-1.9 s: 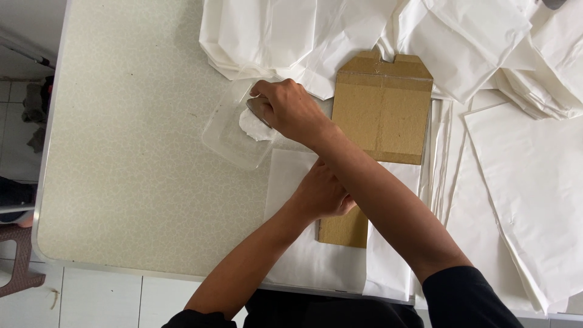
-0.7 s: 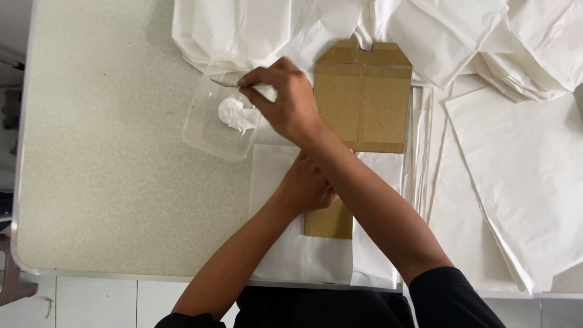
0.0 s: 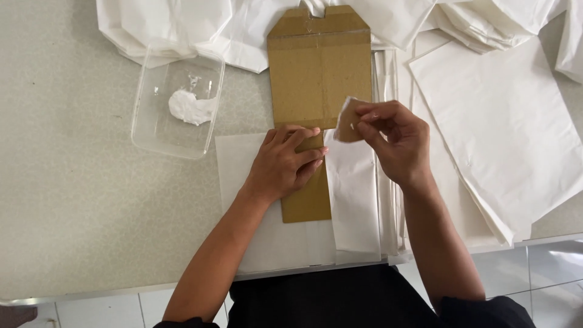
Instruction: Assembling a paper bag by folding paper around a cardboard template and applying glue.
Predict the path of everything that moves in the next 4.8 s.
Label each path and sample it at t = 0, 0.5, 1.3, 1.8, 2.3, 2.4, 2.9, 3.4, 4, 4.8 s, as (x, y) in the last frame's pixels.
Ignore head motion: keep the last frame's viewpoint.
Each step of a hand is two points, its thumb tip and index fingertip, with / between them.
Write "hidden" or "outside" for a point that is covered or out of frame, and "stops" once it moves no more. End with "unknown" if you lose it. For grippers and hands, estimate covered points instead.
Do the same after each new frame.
small cardboard glue spreader: (350, 121) (347, 143) (336, 154) (341, 150) (338, 169) (342, 153) (344, 144) (341, 160) (344, 150) (344, 171)
left hand: (320, 158)/(320, 158) (320, 158)/(321, 157) (317, 159)/(312, 152) (309, 154)/(307, 155) stops
right hand: (360, 124)/(366, 119) (346, 138)/(355, 121) (334, 150)/(342, 135) (340, 146)/(349, 134) (337, 163)/(342, 150) (342, 153)/(351, 130) (353, 152)/(349, 151) (356, 172)/(350, 174) (353, 170)/(356, 160) (343, 183)/(347, 160)

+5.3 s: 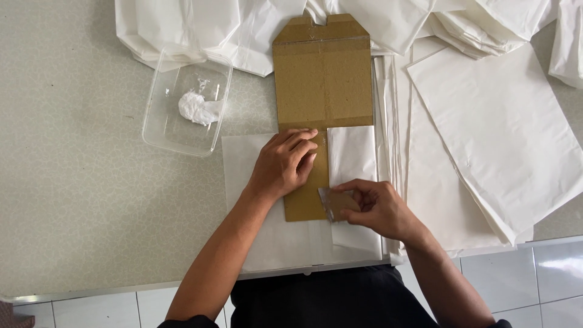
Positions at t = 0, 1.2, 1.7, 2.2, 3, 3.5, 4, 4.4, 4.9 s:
small cardboard glue spreader: (337, 203) (354, 154) (367, 155) (350, 164) (346, 149) (348, 159) (344, 175) (343, 176) (352, 155)
left hand: (313, 154)/(312, 151) (311, 153)/(323, 146) (318, 152)/(307, 155) (317, 150)/(320, 140) (333, 200)/(317, 133) (335, 210)/(321, 142) stops
right hand: (342, 216)/(336, 192) (357, 161)/(356, 154) (371, 158)/(374, 150) (363, 159)/(353, 159) (358, 149)/(350, 142) (355, 159)/(352, 145) (343, 177)/(350, 163) (344, 179)/(350, 164) (353, 155)/(360, 138)

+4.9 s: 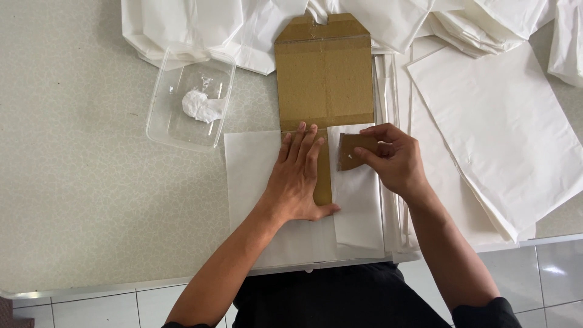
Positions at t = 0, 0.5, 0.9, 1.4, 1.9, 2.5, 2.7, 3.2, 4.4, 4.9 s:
small cardboard glue spreader: (353, 151) (344, 151) (336, 140) (348, 157) (341, 177) (349, 179) (354, 160) (344, 166) (341, 179) (341, 161)
left hand: (335, 211)/(323, 142) (334, 211)/(321, 141) (334, 211)/(320, 140) (334, 210)/(320, 140) (334, 212)/(321, 139) (333, 214)/(323, 138) (334, 208)/(323, 128) (309, 138)/(312, 109) (306, 138)/(313, 113) (307, 137)/(312, 114)
right hand: (354, 152)/(361, 135) (347, 149)/(350, 132) (337, 137)/(340, 121) (350, 155)/(352, 141) (344, 175)/(345, 165) (348, 179)/(356, 164) (354, 160)/(364, 145) (341, 163)/(352, 155) (345, 179)/(346, 161) (352, 175)/(352, 164)

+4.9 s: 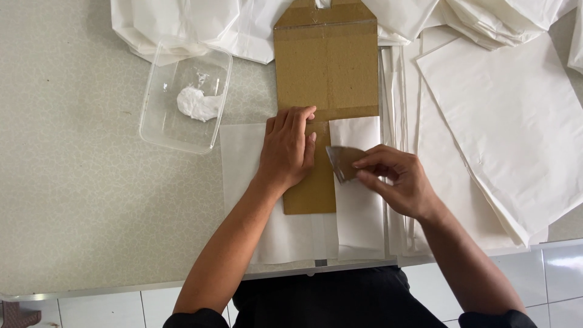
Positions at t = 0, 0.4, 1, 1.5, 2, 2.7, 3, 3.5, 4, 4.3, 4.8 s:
small cardboard glue spreader: (344, 162) (353, 162) (350, 164) (348, 172) (344, 200) (353, 153) (347, 171) (347, 182) (343, 177) (352, 142) (341, 138)
left hand: (309, 136)/(314, 112) (320, 140)/(311, 108) (326, 142)/(315, 103) (325, 143)/(316, 103) (327, 144)/(316, 102) (326, 142)/(315, 103) (326, 142)/(315, 102) (324, 142)/(314, 102) (326, 142)/(314, 101) (314, 135)/(311, 104) (309, 134)/(308, 107)
right hand: (356, 177)/(356, 166) (368, 163)/(384, 138) (354, 173)/(360, 170) (362, 170)/(361, 176) (356, 203)/(359, 208) (361, 154)/(369, 128) (349, 172)/(361, 162) (350, 182)/(358, 168) (348, 175)/(355, 163) (358, 140)/(367, 130) (343, 133)/(350, 123)

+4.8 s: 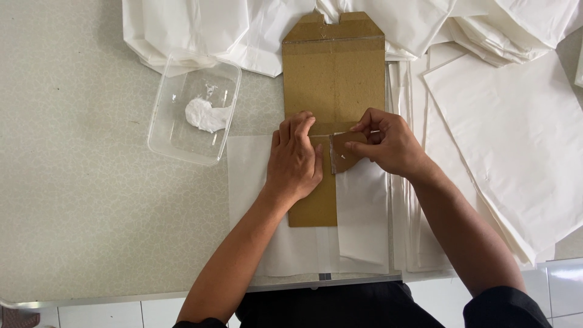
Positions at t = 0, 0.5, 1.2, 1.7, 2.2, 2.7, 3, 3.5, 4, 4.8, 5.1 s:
small cardboard glue spreader: (347, 151) (352, 150) (350, 177) (356, 186) (348, 187) (350, 198) (340, 212) (343, 212) (347, 188) (357, 198) (348, 206)
right hand: (350, 146)/(357, 136) (355, 145)/(362, 133) (350, 174)/(360, 165) (356, 183)/(366, 174) (352, 191)/(353, 183) (359, 215)/(364, 223) (350, 228)/(355, 235) (352, 230)/(356, 235) (354, 204)/(360, 210) (360, 196)/(368, 184) (351, 207)/(366, 200)

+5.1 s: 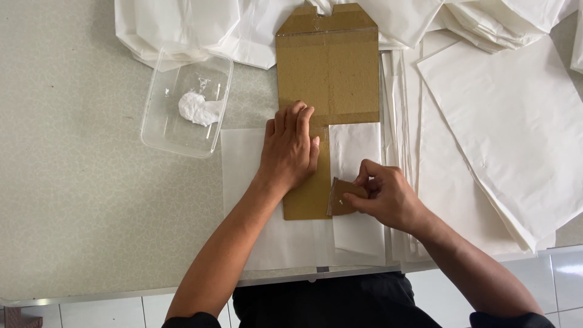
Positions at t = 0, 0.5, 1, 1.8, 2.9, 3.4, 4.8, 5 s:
small cardboard glue spreader: (344, 197) (348, 172) (349, 139) (347, 143) (347, 160) (350, 160) (393, 93) (391, 89)
brown cardboard template: (329, 111) (329, 111) (329, 111) (329, 111) (329, 111) (329, 111) (349, 96) (348, 92)
partly folded white paper sheet: (356, 223) (356, 223) (356, 223) (356, 223) (356, 223) (356, 223) (394, 185) (386, 181)
left hand: (313, 141)/(312, 112) (312, 139)/(310, 110) (312, 139)/(310, 110) (312, 142)/(311, 111) (303, 121)/(309, 99) (301, 121)/(309, 101) (324, 136)/(294, 94) (319, 154)/(292, 113)
right hand: (347, 198)/(362, 190) (352, 167)/(361, 156) (358, 135)/(369, 124) (351, 138)/(360, 125) (353, 157)/(361, 144) (354, 156)/(358, 138) (403, 75)/(406, 76) (404, 71)/(407, 72)

